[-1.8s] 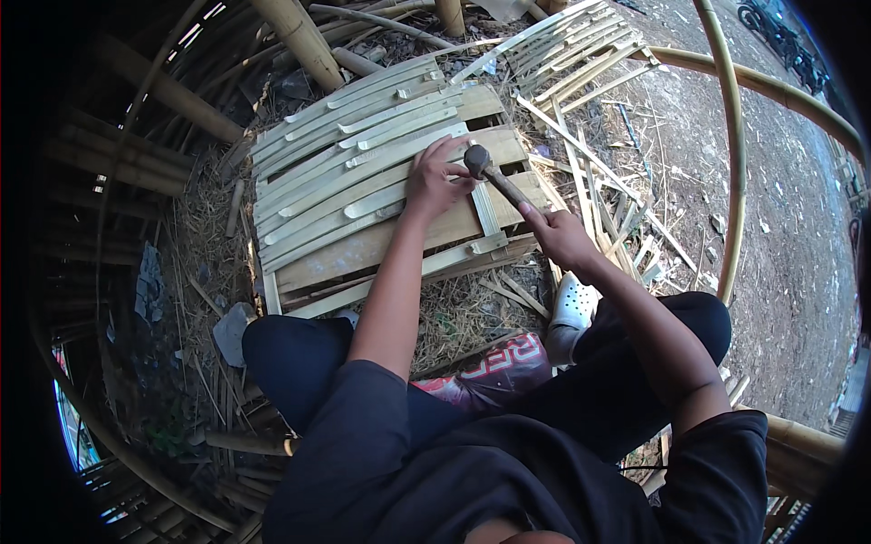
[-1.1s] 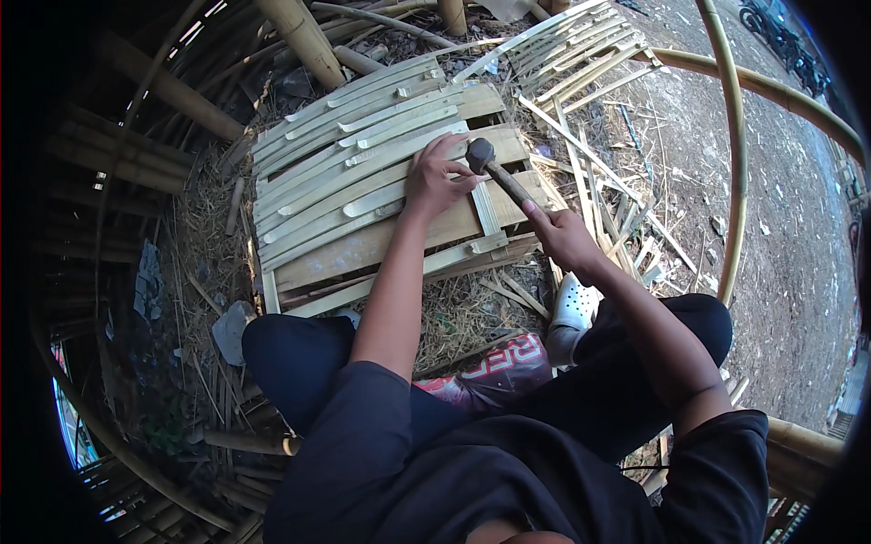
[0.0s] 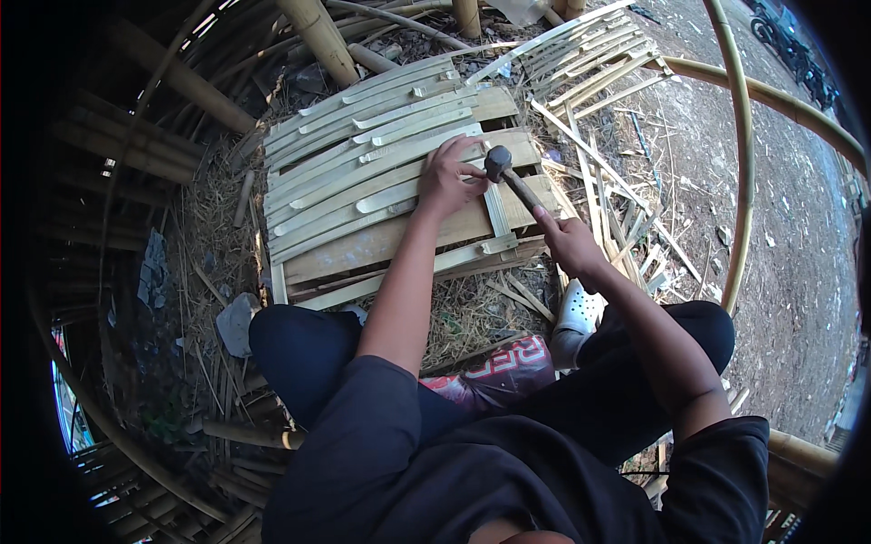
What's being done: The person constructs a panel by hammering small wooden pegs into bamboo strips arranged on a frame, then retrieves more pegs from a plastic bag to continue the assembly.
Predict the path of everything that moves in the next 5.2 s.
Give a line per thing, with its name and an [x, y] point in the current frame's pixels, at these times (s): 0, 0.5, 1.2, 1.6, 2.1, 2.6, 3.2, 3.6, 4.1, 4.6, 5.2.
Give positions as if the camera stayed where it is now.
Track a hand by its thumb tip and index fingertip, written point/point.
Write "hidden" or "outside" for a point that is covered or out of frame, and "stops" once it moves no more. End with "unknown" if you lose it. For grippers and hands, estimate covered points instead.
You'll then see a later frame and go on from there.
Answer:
short sledge hammer with wooden handle: [521, 189] [522, 182] [519, 192] [530, 196] [523, 196] [527, 196] [523, 197] [523, 197] [515, 201] [540, 177] [556, 178]
left hand: [490, 181]/[486, 179] [475, 169]/[476, 157] [459, 167]/[469, 132] [457, 169]/[467, 129] [458, 169]/[463, 127] [459, 170]/[466, 127] [458, 170]/[465, 126] [455, 167]/[463, 126] [459, 167]/[469, 128] [498, 188]/[496, 175] [493, 181]/[480, 183]
right hand: [538, 208]/[557, 248] [537, 208]/[557, 251] [534, 218]/[553, 258] [537, 226]/[545, 266] [537, 222]/[546, 260] [546, 222]/[549, 260] [535, 226]/[542, 259] [533, 227]/[543, 262] [532, 227]/[542, 261] [561, 191]/[556, 239] [575, 192]/[564, 237]

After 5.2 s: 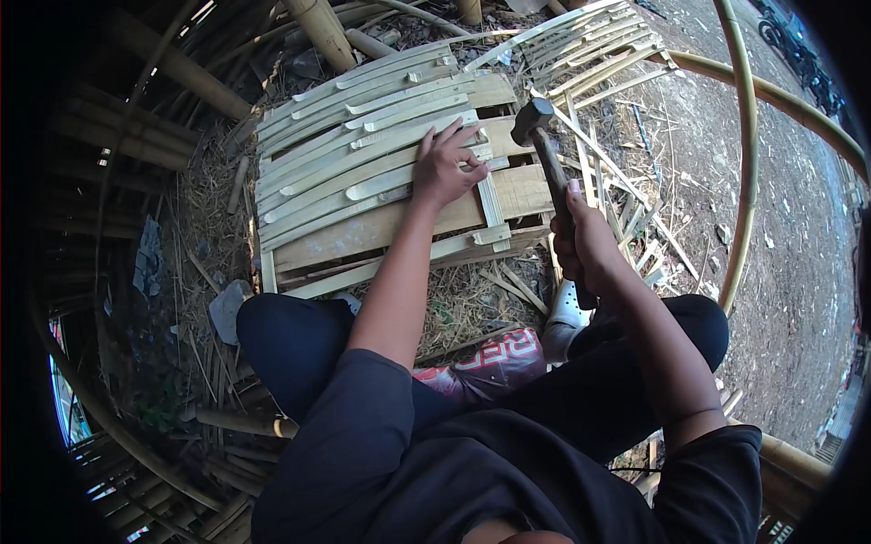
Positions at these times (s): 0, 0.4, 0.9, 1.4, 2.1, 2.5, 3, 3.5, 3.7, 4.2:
short sledge hammer with wooden handle: [553, 169] [555, 175] [555, 178] [517, 175] [518, 177] [515, 177] [513, 185] [519, 183] [517, 182] [539, 164]
left hand: [488, 169]/[475, 171] [487, 166]/[472, 170] [464, 161]/[461, 131] [465, 165]/[447, 121] [466, 170]/[453, 124] unknown
right hand: [572, 183]/[559, 230] [572, 186]/[557, 231] [570, 183]/[570, 231] [531, 199]/[546, 236] [531, 199]/[544, 244] [530, 203]/[541, 247] [523, 210]/[544, 251] [532, 208]/[543, 252] [529, 208]/[546, 241] [551, 194]/[549, 238]

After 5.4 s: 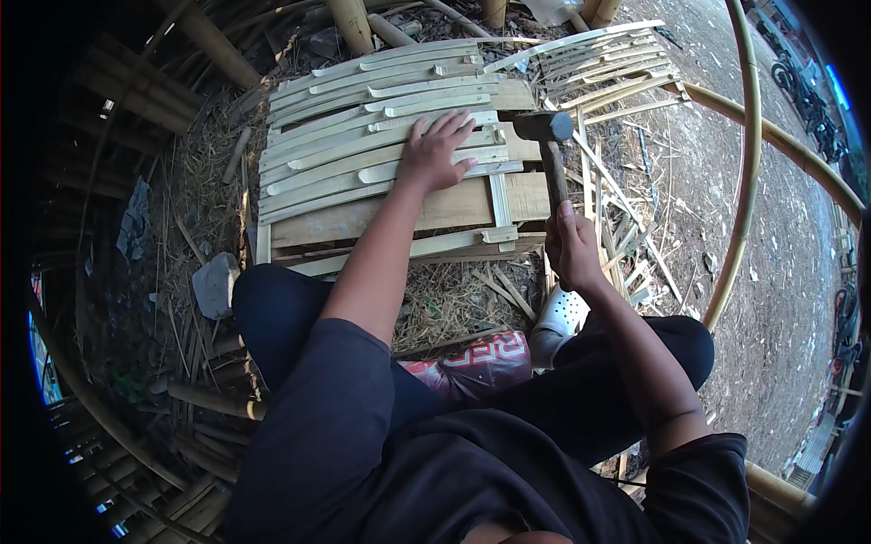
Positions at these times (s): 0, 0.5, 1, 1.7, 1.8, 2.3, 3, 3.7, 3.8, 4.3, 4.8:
short sledge hammer with wooden handle: [555, 171] [526, 182] [522, 178] [527, 190] [530, 183] [541, 180] [528, 184] [527, 185] [529, 190] [556, 188] [532, 186]
right hand: [566, 200]/[560, 245] [540, 208]/[542, 249] [536, 208]/[547, 248] [538, 213]/[541, 254] [544, 210]/[544, 253] [557, 207]/[559, 244] [540, 209]/[546, 256] [539, 212]/[547, 252] [542, 214]/[548, 256] [557, 219]/[550, 258] [545, 213]/[545, 255]

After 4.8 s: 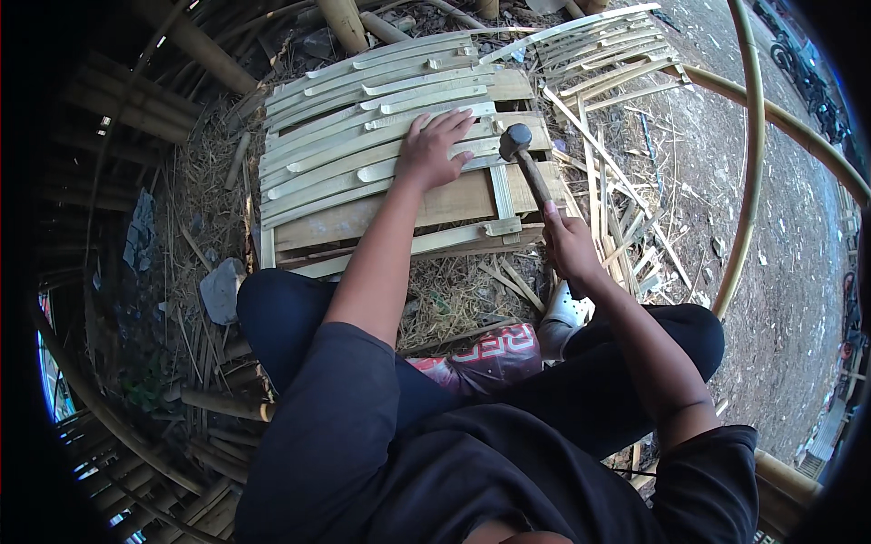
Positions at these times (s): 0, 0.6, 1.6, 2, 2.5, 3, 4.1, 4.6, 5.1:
short sledge hammer with wooden handle: [533, 177] [547, 178] [563, 177] [551, 171] [532, 180] [529, 173] [546, 155] [602, 184] [618, 162]
right hand: [548, 204]/[550, 247] [555, 205]/[549, 246] [572, 208]/[563, 241] [562, 199]/[560, 244] [546, 205]/[552, 244] [544, 201]/[551, 239] [568, 185]/[570, 227] [596, 167]/[605, 201] [612, 132]/[616, 153]

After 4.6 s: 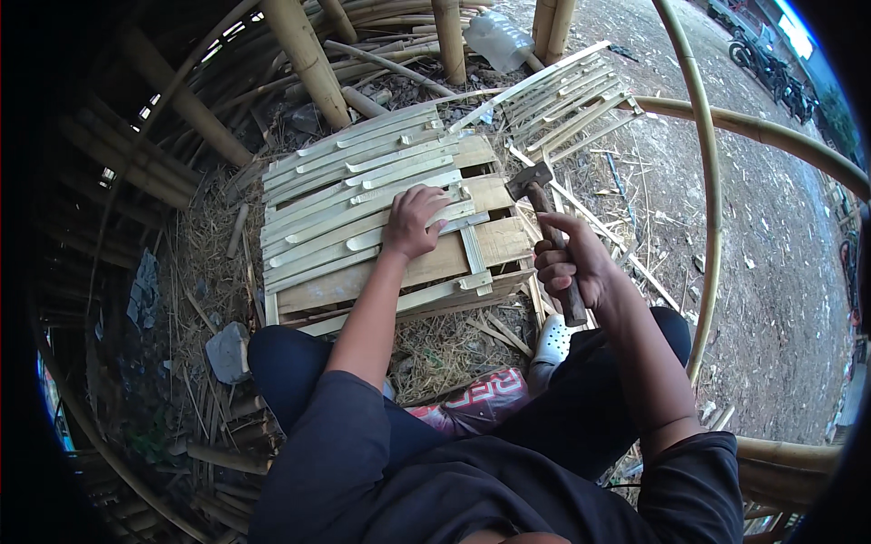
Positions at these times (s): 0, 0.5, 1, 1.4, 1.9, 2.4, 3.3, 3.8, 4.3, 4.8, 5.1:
short sledge hammer with wooden handle: [550, 228] [562, 207] [556, 211] [552, 210] [555, 212] [544, 224] [536, 232] [534, 236] [502, 231] stops
left hand: [442, 220]/[447, 197] [456, 235]/[436, 224] [463, 230]/[440, 225] [462, 226]/[442, 223] [468, 224]/[453, 223] [469, 226]/[451, 223] [471, 218]/[454, 179] [472, 224]/[454, 178] [464, 234]/[455, 181] [468, 233]/[456, 184] [467, 226]/[454, 186]
right hand: [542, 215]/[554, 243] [553, 181]/[560, 199] [544, 184]/[559, 204] [540, 188]/[546, 205] [542, 189]/[549, 208] [533, 197]/[545, 217] [522, 207]/[535, 229] [520, 209]/[536, 233] [498, 229]/[497, 259] [497, 230]/[499, 268] [501, 234]/[505, 275]

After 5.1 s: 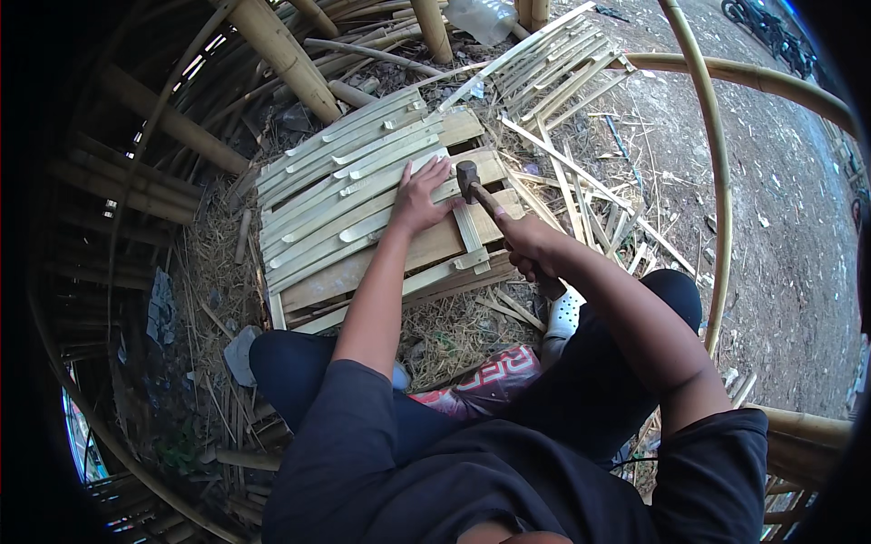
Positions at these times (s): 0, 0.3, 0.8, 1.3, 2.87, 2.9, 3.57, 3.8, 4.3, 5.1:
short sledge hammer with wooden handle: [495, 211] [497, 211] [498, 207] [500, 211] [510, 168] [508, 166] [518, 205] [514, 203] [522, 206] [529, 216]
left hand: [464, 203]/[447, 164] [465, 201]/[450, 167] [461, 196]/[451, 168] [460, 193]/[455, 173] [428, 177]/[415, 150] [430, 177]/[418, 150] [429, 183]/[417, 158] unknown
right hand: [496, 208]/[506, 250] [501, 211]/[512, 252] [500, 208]/[515, 249] [503, 210]/[519, 250] [517, 198]/[561, 206] [520, 193]/[564, 198] [535, 207]/[559, 189] [531, 204]/[556, 188] [534, 207]/[562, 192] [534, 214]/[557, 199]

